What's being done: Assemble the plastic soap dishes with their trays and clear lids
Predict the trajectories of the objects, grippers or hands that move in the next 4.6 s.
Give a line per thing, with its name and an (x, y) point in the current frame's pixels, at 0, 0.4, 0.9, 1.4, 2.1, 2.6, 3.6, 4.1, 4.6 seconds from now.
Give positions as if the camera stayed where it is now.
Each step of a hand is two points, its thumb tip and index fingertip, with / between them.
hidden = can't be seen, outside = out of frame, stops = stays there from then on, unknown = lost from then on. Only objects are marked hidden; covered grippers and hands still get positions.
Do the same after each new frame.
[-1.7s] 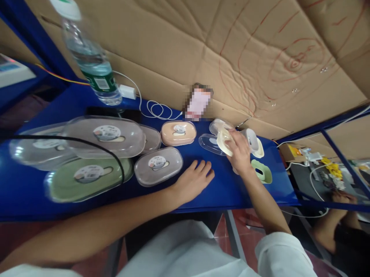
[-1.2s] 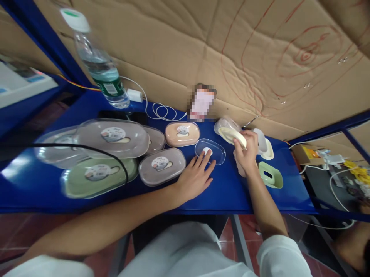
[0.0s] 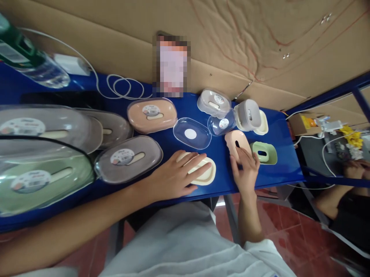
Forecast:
clear oval lid with sticker: (192, 133) (192, 133) (192, 133) (204, 128) (197, 152) (199, 144) (191, 138) (184, 125) (183, 126)
cream soap dish tray: (198, 168) (200, 179) hidden hidden hidden hidden hidden hidden hidden
peach soap dish base: (238, 148) (208, 169) (201, 170) (198, 160) (198, 154) (200, 145) (191, 140) (184, 128) (183, 128)
clear oval lid with sticker: (222, 123) (222, 123) (222, 123) (222, 123) (222, 123) (222, 123) (222, 123) (222, 123) (217, 132)
left hand: (197, 185)/(210, 165) (197, 183)/(207, 157) (196, 183)/(203, 166) (195, 174)/(201, 159) (194, 167)/(199, 153) (186, 163)/(199, 155) (194, 173)/(201, 167) (186, 158)/(194, 145) (192, 168)/(201, 158)
right hand: (231, 159)/(233, 149) (214, 187)/(206, 177) (217, 172)/(208, 163) (226, 133)/(223, 134) (208, 156)/(199, 145) (205, 159)/(200, 135) (198, 152)/(196, 132) (215, 137)/(213, 123) (210, 144)/(208, 130)

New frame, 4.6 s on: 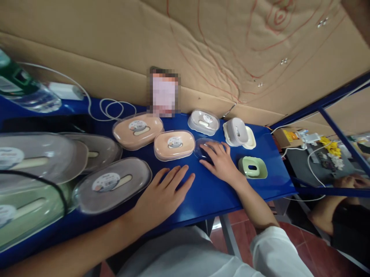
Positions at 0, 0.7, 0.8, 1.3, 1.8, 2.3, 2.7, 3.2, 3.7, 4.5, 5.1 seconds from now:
grey soap dish base: (236, 132) (233, 130) (216, 148) (195, 177) (193, 176) (193, 180) (191, 176) (189, 171) (189, 169) (185, 164) (186, 165)
cream soap dish tray: (250, 139) (250, 139) (250, 139) (250, 139) (255, 137) (195, 198) (188, 187) (189, 173) (190, 171) (186, 164) (188, 165)
left hand: (184, 187)/(192, 177) (187, 189)/(197, 179) (189, 191)/(199, 183) (186, 190)/(189, 188) (189, 192)/(191, 189) (187, 194)/(192, 190) (193, 205)/(203, 188) (186, 195)/(201, 183) (181, 191)/(199, 183) (179, 182)/(190, 175) (180, 180)/(188, 174)
right hand: (201, 160)/(199, 147) (233, 145)/(231, 134) (223, 170)/(219, 155) (232, 150)/(229, 142) (253, 148)/(253, 145) (223, 186)/(217, 177) (205, 187)/(206, 167) (204, 187)/(202, 170) (212, 160)/(204, 154) (197, 177)/(197, 175) (209, 159)/(208, 144)

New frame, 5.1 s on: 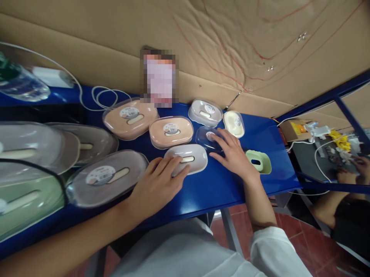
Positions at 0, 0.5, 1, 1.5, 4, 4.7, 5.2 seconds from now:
clear oval lid with sticker: (209, 138) (193, 158) (187, 159) (188, 158) (141, 113) stops
grey soap dish base: (186, 159) (190, 163) (188, 162) (189, 162) (141, 117) stops
green soap dish base: (258, 162) (258, 162) (258, 162) (258, 162) (258, 162) (201, 175) (191, 164)
clear oval lid with sticker: (234, 122) (234, 122) (234, 122) (234, 122) (234, 122) (234, 122) (243, 122)
left hand: (180, 175)/(188, 168) (176, 176)/(193, 170) (182, 179)/(193, 174) (181, 179)/(194, 174) (190, 190)/(195, 176) (190, 192)/(201, 180) (183, 182)/(188, 174)
right hand: (211, 152)/(209, 136) (210, 169)/(202, 153) (200, 177)/(191, 167) (198, 174)/(192, 156) unknown

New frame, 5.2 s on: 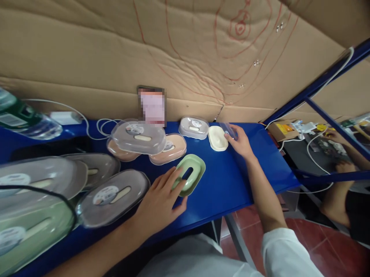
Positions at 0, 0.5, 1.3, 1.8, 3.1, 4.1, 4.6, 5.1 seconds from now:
green soap dish base: (188, 175) (188, 173) (189, 181) (212, 147) (194, 176) (189, 171) (183, 169) (183, 170)
cream soap dish tray: (218, 138) (215, 136) (204, 153) (203, 162) (193, 177) (187, 171) (184, 169) (184, 169)
left hand: (181, 192)/(186, 184) (184, 189)/(180, 184) (168, 169)/(172, 183) (181, 187)/(186, 173) (185, 197)/(191, 189) (176, 187)/(184, 181) (173, 186)/(183, 179) (168, 188)/(180, 182)
right hand: (225, 135)/(229, 126) (214, 145)/(218, 138) (200, 188)/(186, 181) (210, 160)/(213, 144) (194, 198)/(185, 186) (223, 139)/(222, 132) (194, 185)/(183, 170) (228, 140)/(235, 131)

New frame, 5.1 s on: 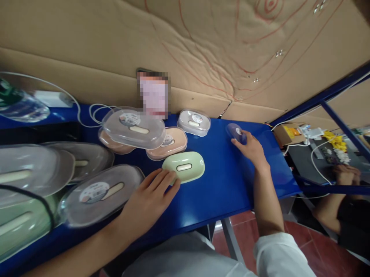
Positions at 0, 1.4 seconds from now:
green soap dish base: (183, 167) (225, 135)
clear oval lid with sticker: (236, 133) (225, 134)
left hand: (165, 188)/(179, 182) (106, 217)/(97, 204)
right hand: (233, 140)/(241, 131) (227, 144)/(230, 129)

